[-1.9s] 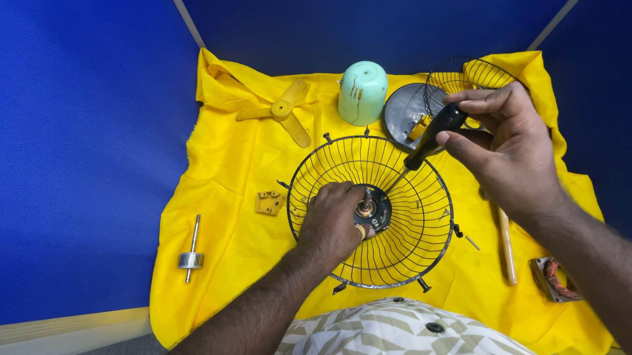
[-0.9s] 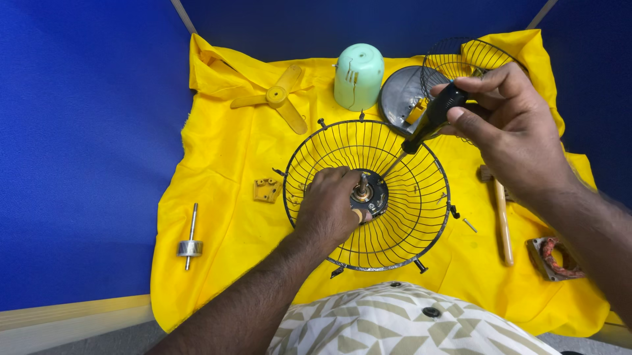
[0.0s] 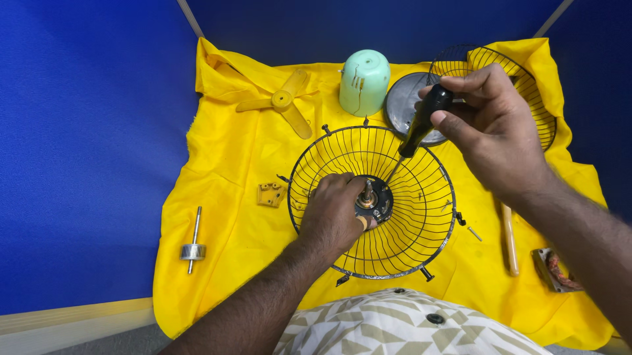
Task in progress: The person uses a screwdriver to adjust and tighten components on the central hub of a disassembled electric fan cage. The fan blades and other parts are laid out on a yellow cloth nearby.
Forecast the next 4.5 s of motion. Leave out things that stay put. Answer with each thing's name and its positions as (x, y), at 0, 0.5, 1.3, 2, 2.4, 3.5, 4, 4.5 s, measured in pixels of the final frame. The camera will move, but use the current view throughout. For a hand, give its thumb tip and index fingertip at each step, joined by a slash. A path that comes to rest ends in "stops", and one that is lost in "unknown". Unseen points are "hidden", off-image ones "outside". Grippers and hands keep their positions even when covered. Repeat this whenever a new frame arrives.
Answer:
black-handled screwdriver: (414, 140) (422, 141) (427, 144) (423, 140) (426, 143) stops
right hand: (439, 120)/(452, 96) (453, 123)/(469, 103) (455, 131)/(486, 110) (455, 124)/(478, 100) (463, 128)/(482, 103) (453, 117)/(480, 108) (449, 124)/(486, 107) (448, 119)/(481, 107)

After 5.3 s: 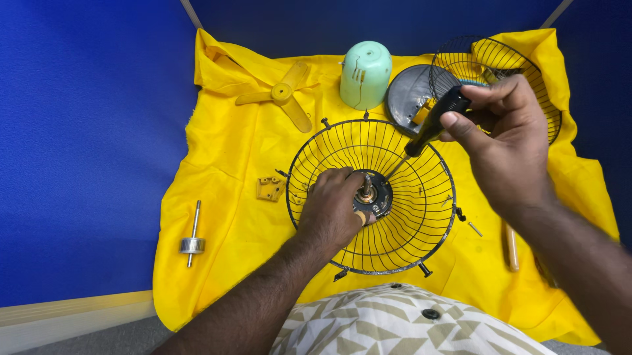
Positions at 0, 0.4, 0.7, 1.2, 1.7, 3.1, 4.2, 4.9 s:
right hand: (442, 113)/(467, 97) (450, 113)/(463, 90) (449, 108)/(465, 86) (450, 112)/(463, 84) (455, 110)/(464, 87) (452, 111)/(462, 88) (436, 102)/(469, 92) (449, 98)/(477, 77)

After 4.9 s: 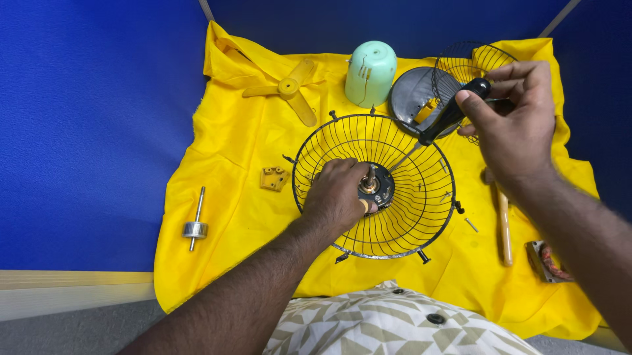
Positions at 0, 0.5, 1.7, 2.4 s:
black-handled screwdriver: (436, 128) (521, 115) (439, 222) (439, 222)
left hand: (374, 212)/(365, 170) (371, 211)/(363, 173) (306, 202)/(307, 200) (273, 200)/(271, 201)
right hand: (465, 93)/(496, 73) (576, 147)/(560, 151) (463, 240)/(462, 226) (478, 182)/(481, 173)

